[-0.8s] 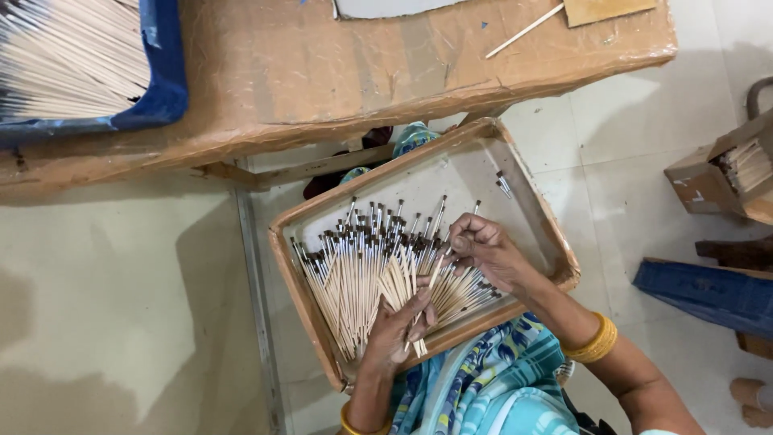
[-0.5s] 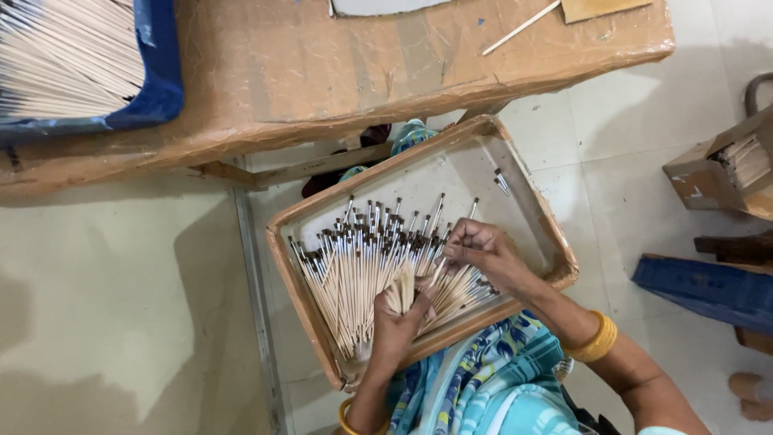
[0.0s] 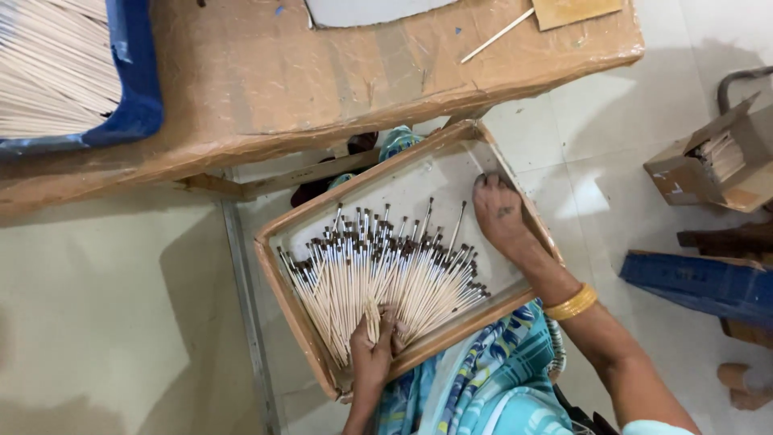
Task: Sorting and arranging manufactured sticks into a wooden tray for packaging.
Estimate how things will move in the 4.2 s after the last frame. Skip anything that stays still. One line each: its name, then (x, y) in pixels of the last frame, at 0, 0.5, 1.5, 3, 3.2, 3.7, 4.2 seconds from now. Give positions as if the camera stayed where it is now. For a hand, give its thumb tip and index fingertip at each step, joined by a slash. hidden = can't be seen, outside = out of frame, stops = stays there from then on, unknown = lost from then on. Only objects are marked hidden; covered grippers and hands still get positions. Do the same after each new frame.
bundle of bare wooden sticks: (373, 323) (379, 310) (414, 310) (386, 305) (387, 308) (378, 311) (373, 304)
left hand: (390, 320)/(394, 305) (396, 306)/(398, 296) (410, 309)/(412, 290) (412, 299)/(417, 283) (417, 301)/(421, 289) (382, 317)/(380, 289) (391, 303)/(393, 285)
right hand: (486, 195)/(484, 184) (456, 189)/(456, 182) (438, 250)/(436, 252) (439, 243)/(436, 245) (440, 250)/(439, 254) (478, 202)/(482, 181) (475, 208)/(472, 200)

